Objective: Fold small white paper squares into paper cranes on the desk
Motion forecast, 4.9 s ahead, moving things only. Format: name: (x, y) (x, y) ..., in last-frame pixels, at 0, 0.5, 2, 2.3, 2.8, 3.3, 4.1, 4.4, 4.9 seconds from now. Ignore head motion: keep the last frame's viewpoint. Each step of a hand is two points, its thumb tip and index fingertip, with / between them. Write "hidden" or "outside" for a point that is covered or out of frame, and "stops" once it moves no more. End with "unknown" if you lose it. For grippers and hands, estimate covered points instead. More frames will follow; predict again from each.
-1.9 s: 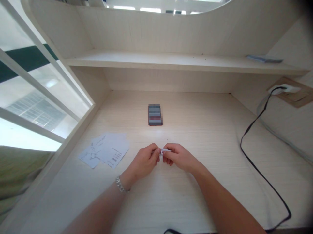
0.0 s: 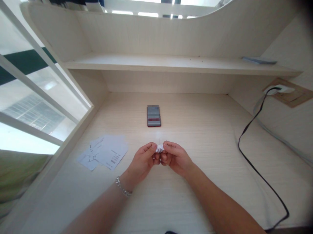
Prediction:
white paper crane: (160, 148) (161, 147) (162, 142) (168, 137) (164, 141) (165, 140) (160, 139) (170, 132) (195, 117)
left hand: (157, 145)/(159, 155) (155, 144)/(158, 154) (155, 144)/(155, 152) (150, 140)/(150, 148) (156, 147)/(155, 150) (155, 143)/(155, 144) (158, 144)/(156, 149) (158, 145)/(155, 151) (165, 153)/(162, 158)
right hand: (164, 146)/(165, 152) (166, 144)/(165, 152) (169, 140)/(170, 144) (175, 136)/(177, 141) (170, 140)/(171, 144) (171, 138)/(173, 144) (165, 144)/(164, 144) (174, 135)/(173, 136) (202, 116)/(201, 118)

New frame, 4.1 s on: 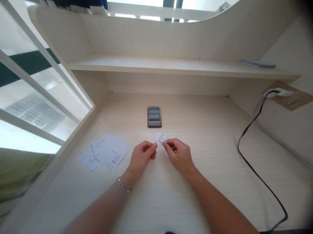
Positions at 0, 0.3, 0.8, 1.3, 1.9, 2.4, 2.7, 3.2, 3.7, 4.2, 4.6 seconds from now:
white paper crane: (161, 140) (170, 133) (196, 119) (196, 114) stops
white paper square with printed text: (113, 152) (113, 152) (113, 152) (113, 152) (113, 152) (113, 152) (113, 152) (113, 152) (115, 153) (115, 153) (131, 154)
left hand: (158, 145)/(156, 150) (158, 146)/(156, 152) (165, 153)/(163, 159) (165, 151)/(163, 157) (164, 153)/(162, 158) (164, 152)/(162, 156) (164, 154)/(163, 157) (137, 166)/(139, 161) (109, 157)/(100, 154) (102, 153)/(103, 153) (121, 146)/(124, 148)
right hand: (165, 145)/(164, 145) (175, 136)/(173, 137) (202, 118)/(201, 120) (201, 113)/(201, 115) (201, 114)/(201, 115) (202, 116)/(204, 114) (191, 130)/(189, 129) (163, 150)/(161, 149) (165, 152)/(163, 150) (165, 152)/(163, 151) (165, 149)/(162, 147)

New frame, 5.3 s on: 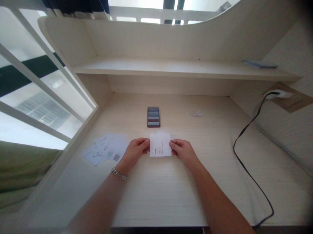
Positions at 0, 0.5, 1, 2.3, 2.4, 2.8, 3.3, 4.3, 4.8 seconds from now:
white paper square with printed text: (160, 144) (161, 145) (163, 147) (166, 156) (166, 155) (165, 151) stops
left hand: (150, 141)/(153, 143) (154, 145)/(154, 145) (156, 146)/(155, 144) (161, 164)/(165, 163) (161, 165)/(165, 163) (160, 151)/(158, 147) (159, 151)/(156, 146) stops
right hand: (170, 144)/(168, 145) (171, 145)/(170, 145) (171, 145)/(169, 143) (177, 165)/(170, 162) (175, 164)/(169, 163) (172, 151)/(172, 148) (171, 151)/(175, 148) (171, 151)/(176, 151) (171, 151)/(176, 151)

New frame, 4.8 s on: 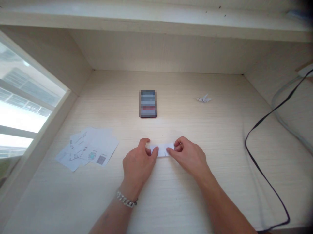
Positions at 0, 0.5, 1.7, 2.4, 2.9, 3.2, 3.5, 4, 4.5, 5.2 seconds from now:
white paper square with printed text: (162, 150) (162, 151) (164, 144) (168, 152) (167, 153) (167, 150) stops
left hand: (155, 148)/(150, 142) (155, 150)/(151, 144) (159, 151)/(160, 149) (159, 161)/(167, 157) (164, 164)/(170, 161) (162, 156)/(163, 148) (163, 151)/(158, 141) (162, 148)/(157, 140) stops
right hand: (170, 149)/(176, 148) (170, 148)/(176, 149) (170, 163)/(164, 159) (178, 157)/(169, 152) (178, 162)/(170, 161) (177, 155)/(172, 153) (176, 150)/(176, 143) (177, 150)/(180, 144) (178, 149)/(181, 150) (178, 149)/(181, 150)

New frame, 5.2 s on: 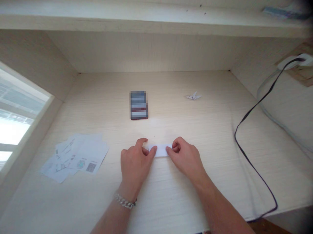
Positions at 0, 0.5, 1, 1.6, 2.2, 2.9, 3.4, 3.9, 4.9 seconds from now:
white paper square with printed text: (160, 150) (161, 150) (160, 150) (161, 150) (161, 151) (162, 150) (161, 152) (161, 153) (152, 156)
left hand: (154, 147)/(148, 141) (154, 147)/(148, 142) (154, 147)/(148, 141) (154, 147)/(148, 142) (155, 148)/(151, 146) (159, 149)/(154, 147) (161, 154)/(155, 146) (160, 156)/(153, 148) (152, 151)/(153, 141)
right hand: (170, 149)/(174, 149) (171, 148)/(174, 149) (170, 148)/(174, 150) (170, 148)/(175, 150) (170, 148)/(172, 146) (168, 147)/(169, 144) (166, 150)/(169, 143) (166, 152)/(169, 145) (159, 145)/(157, 145)

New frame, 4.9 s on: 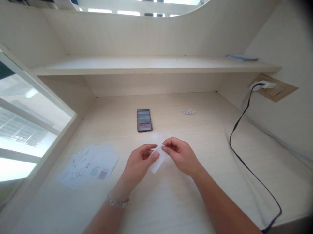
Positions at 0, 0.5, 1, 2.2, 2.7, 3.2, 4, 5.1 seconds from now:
white paper square with printed text: (158, 159) (159, 162) (160, 164) stops
left hand: (158, 154)/(158, 147) (158, 156)/(160, 155) (161, 156)/(160, 155) (160, 157)/(160, 155) (160, 157)/(160, 154) (161, 157)/(161, 156) stops

